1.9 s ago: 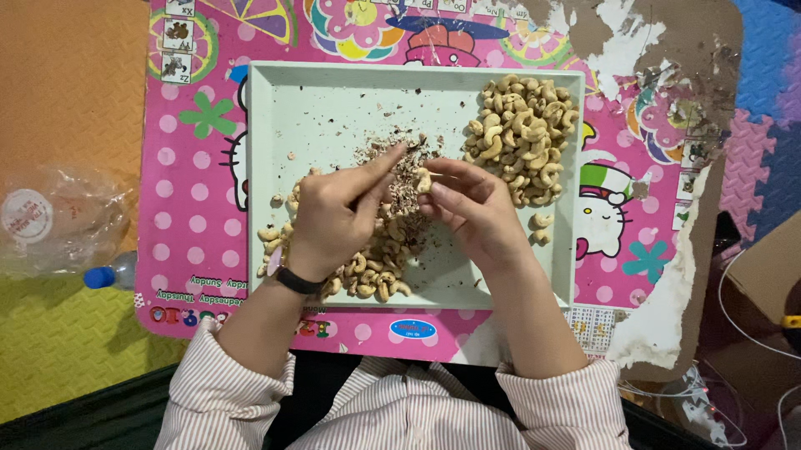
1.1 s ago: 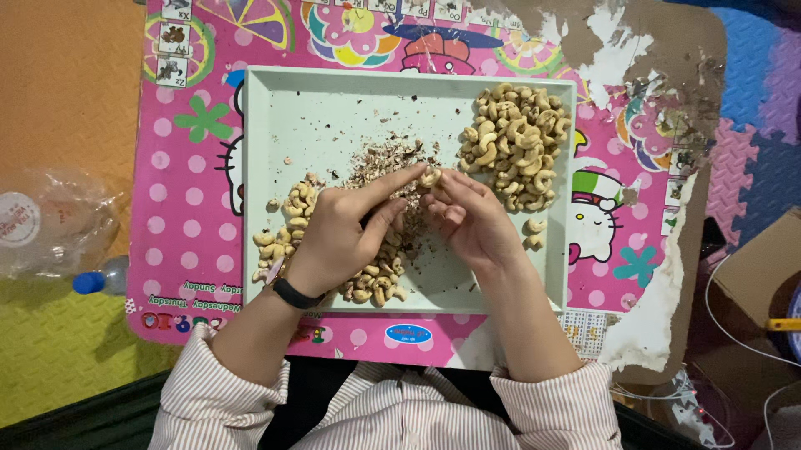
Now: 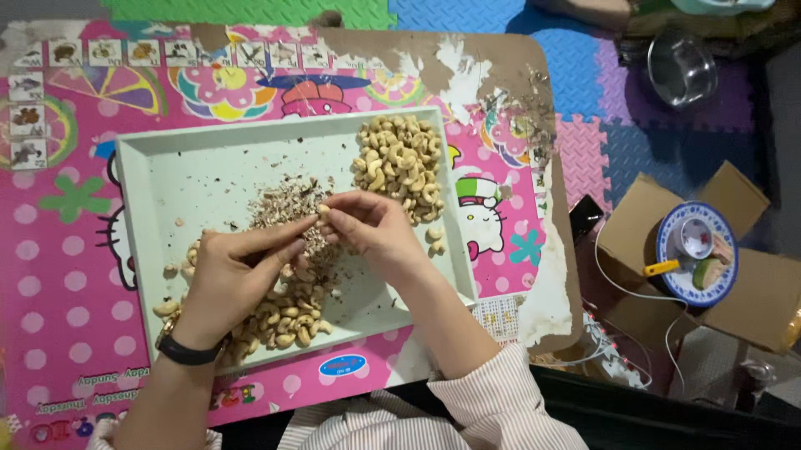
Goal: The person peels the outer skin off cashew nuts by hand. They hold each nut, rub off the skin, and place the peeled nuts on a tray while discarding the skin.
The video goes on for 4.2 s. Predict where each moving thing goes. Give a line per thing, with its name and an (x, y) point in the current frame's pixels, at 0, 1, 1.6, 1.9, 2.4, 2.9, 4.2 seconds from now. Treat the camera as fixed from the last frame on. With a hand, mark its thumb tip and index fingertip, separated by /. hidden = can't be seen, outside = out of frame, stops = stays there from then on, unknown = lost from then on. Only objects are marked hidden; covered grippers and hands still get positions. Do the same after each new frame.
small dark-handled peeling knife: (265, 252) (223, 232) (192, 219) (147, 221) (147, 224) (220, 241) (306, 240)
cashew nut: (324, 212) (357, 208) (357, 208) (357, 208) (357, 208) hidden hidden
small cashew nut piece: hidden hidden hidden hidden hidden (304, 228) (334, 224)
left hand: (304, 242)/(314, 216) (264, 230)/(259, 202) (240, 215)/(205, 242) (192, 212)/(188, 236) (198, 215)/(199, 212) (238, 226)/(260, 200) (299, 247)/(315, 214)
right hand: (332, 214)/(326, 204) (397, 195)/(401, 176) (353, 241)/(293, 252) (272, 234)/(238, 240) (260, 240)/(251, 234) (308, 233)/(298, 216) (337, 237)/(340, 214)

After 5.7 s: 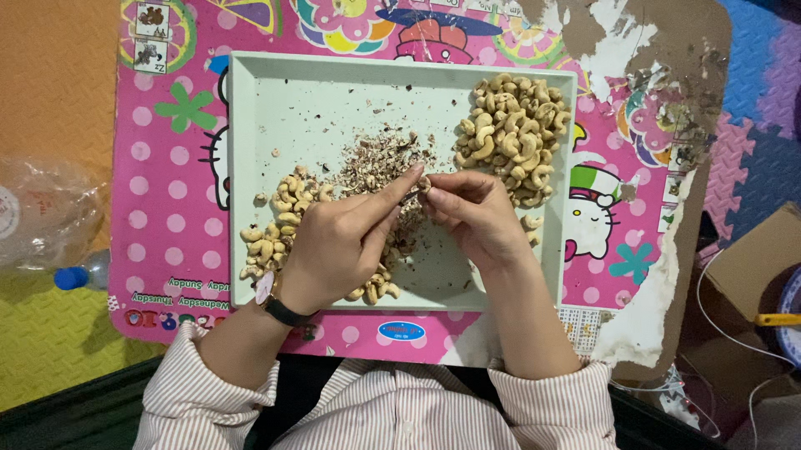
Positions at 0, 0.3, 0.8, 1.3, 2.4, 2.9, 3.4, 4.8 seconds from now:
small dark-handled peeling knife: (404, 200) (405, 197) (391, 196) (389, 194) (398, 198) (386, 204) (400, 196) (376, 224)
small cashew nut piece: (424, 184) (422, 183) (430, 180) (422, 173) (426, 172) (418, 176) (421, 179) (401, 215)
left hand: (394, 210)/(421, 173) (389, 204)/(417, 168) (396, 195)/(433, 170) (378, 207)/(425, 173) (388, 202)/(421, 173) (396, 203)/(424, 160) (398, 200)/(422, 161) (393, 228)/(392, 209)
right hand: (431, 198)/(432, 184) (433, 195)/(432, 185) (435, 186)/(428, 179) (427, 183)/(427, 169) (427, 182)/(431, 164) (420, 188)/(428, 175) (427, 193)/(434, 176) (401, 221)/(405, 212)

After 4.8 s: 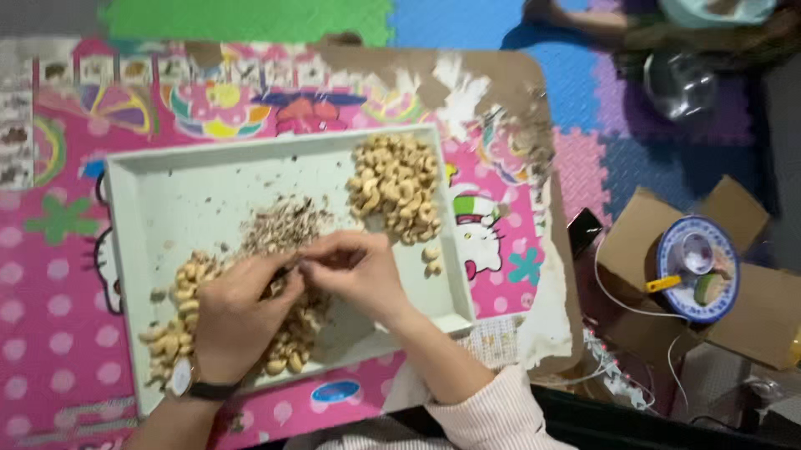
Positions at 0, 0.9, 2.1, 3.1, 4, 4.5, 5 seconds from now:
small dark-handled peeling knife: (278, 274) (254, 262) (247, 265) (241, 256) (212, 253) (242, 252) (249, 270)
small cashew nut piece: (300, 260) (298, 250) (296, 249) (293, 256) (300, 247) (318, 233) (331, 220)
left hand: (297, 273)/(292, 256) (290, 253)/(290, 250) (288, 252)/(287, 251) (285, 261)/(284, 257) (267, 251)/(271, 240) (261, 240)/(271, 246) (271, 273)/(266, 249)
right hand: (302, 265)/(304, 256) (308, 256)/(308, 240) (303, 257)/(307, 240) (301, 264)/(306, 253) (312, 256)/(308, 240) (328, 238)/(324, 226) (340, 229)/(331, 213)

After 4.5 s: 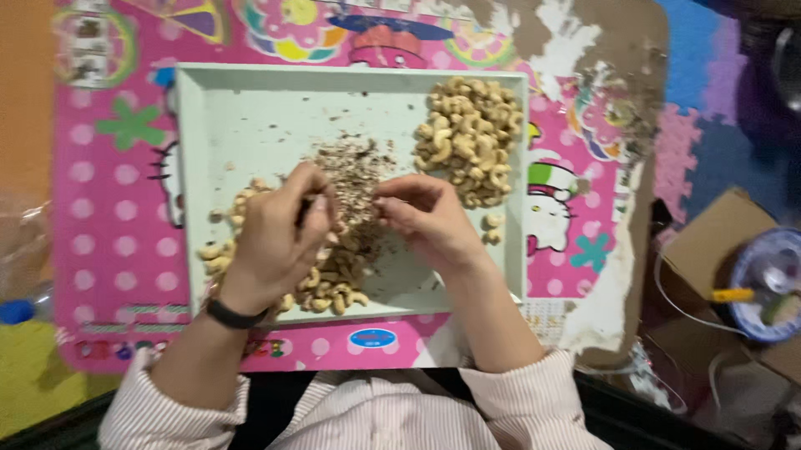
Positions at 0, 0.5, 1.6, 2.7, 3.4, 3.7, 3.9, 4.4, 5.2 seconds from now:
small dark-handled peeling knife: (307, 207) (315, 226) hidden hidden hidden (320, 238) (327, 237) (357, 219) (353, 227)
small cashew nut piece: (377, 200) (392, 188) (388, 201) (385, 203) (383, 202) (383, 203) (380, 204) stops
left hand: (327, 198)/(334, 206) (336, 232)/(332, 208) (354, 221)/(378, 203) (348, 219)/(376, 206) (350, 216)/(373, 199) (355, 217)/(366, 194) (359, 219)/(365, 188) (358, 218)/(368, 193) (348, 218)/(368, 203)
right hand: (387, 207)/(383, 193) (401, 198)/(392, 181) (395, 209)/(389, 199) (388, 210)/(386, 200) (385, 208)/(387, 195) (386, 210)/(385, 197) (384, 211)/(380, 198) (384, 212)/(383, 196) (380, 217)/(381, 203)

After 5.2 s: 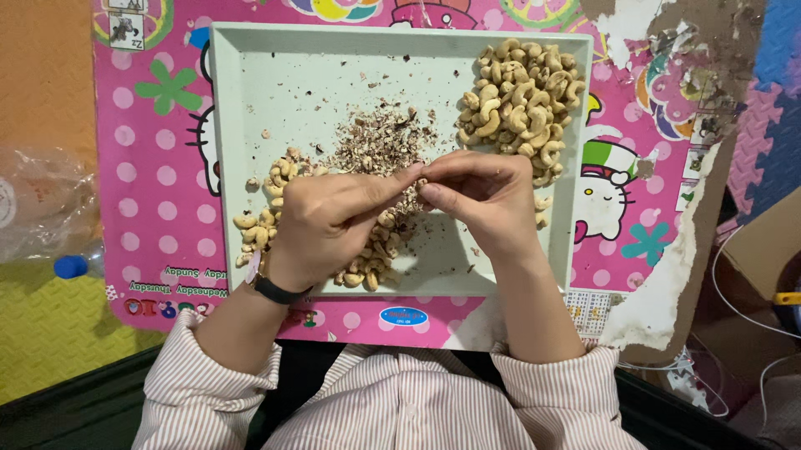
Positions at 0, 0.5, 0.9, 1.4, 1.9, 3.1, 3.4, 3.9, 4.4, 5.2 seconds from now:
small dark-handled peeling knife: (393, 201) (401, 193) (401, 187) (404, 186) (405, 189) hidden hidden hidden hidden (328, 150)
small cashew nut piece: (421, 184) (426, 174) (427, 174) (426, 175) (426, 174) (426, 166) (427, 159) (417, 159) (412, 170) hidden
left hand: (388, 192)/(411, 177) (405, 202)/(414, 167) (399, 190)/(411, 156) (402, 192)/(414, 156) (407, 193)/(431, 160) (406, 185)/(426, 156) (407, 184)/(424, 168) (396, 180)/(422, 163) (396, 192)/(422, 169) (338, 148)/(344, 155)
right hand: (421, 191)/(423, 176) (432, 183)/(422, 166) (435, 183)/(429, 168) (431, 183)/(428, 169) (430, 180)/(428, 169) (429, 170)/(427, 159) (430, 165)/(425, 159) (426, 167)/(416, 154) (424, 171)/(412, 162) (394, 203)/(365, 185)

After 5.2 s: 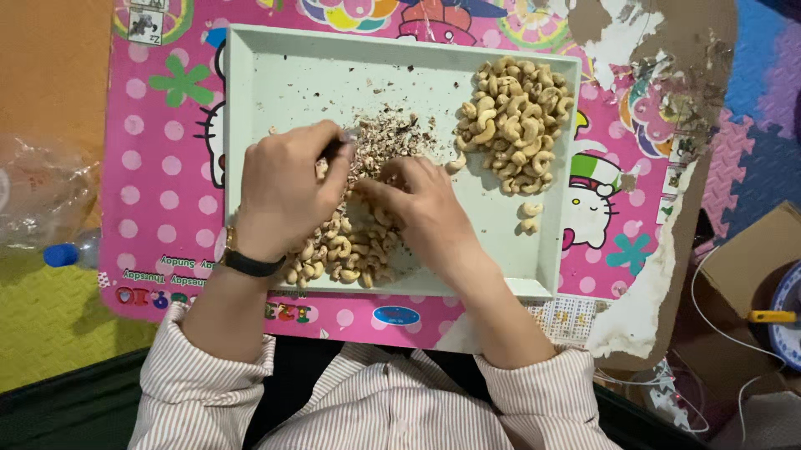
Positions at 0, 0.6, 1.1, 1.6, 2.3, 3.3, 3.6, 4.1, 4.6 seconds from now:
small dark-handled peeling knife: (333, 146) (353, 167) (399, 183) (402, 183) hidden (397, 174) stops
left hand: (343, 145)/(348, 151) (387, 165)/(358, 176) (396, 188)/(419, 145) (395, 187)/(417, 148) (371, 186)/(410, 157) (392, 179)/(406, 142) (391, 179)/(409, 143) (371, 170)/(417, 145) (390, 183)/(409, 148)
right hand: (392, 203)/(366, 183) (421, 176)/(416, 161) (439, 170)/(425, 162) (435, 179)/(424, 161) (428, 175)/(426, 158) (428, 169)/(425, 156) (426, 173)/(422, 160) (426, 169)/(425, 163) (425, 172)/(418, 158)

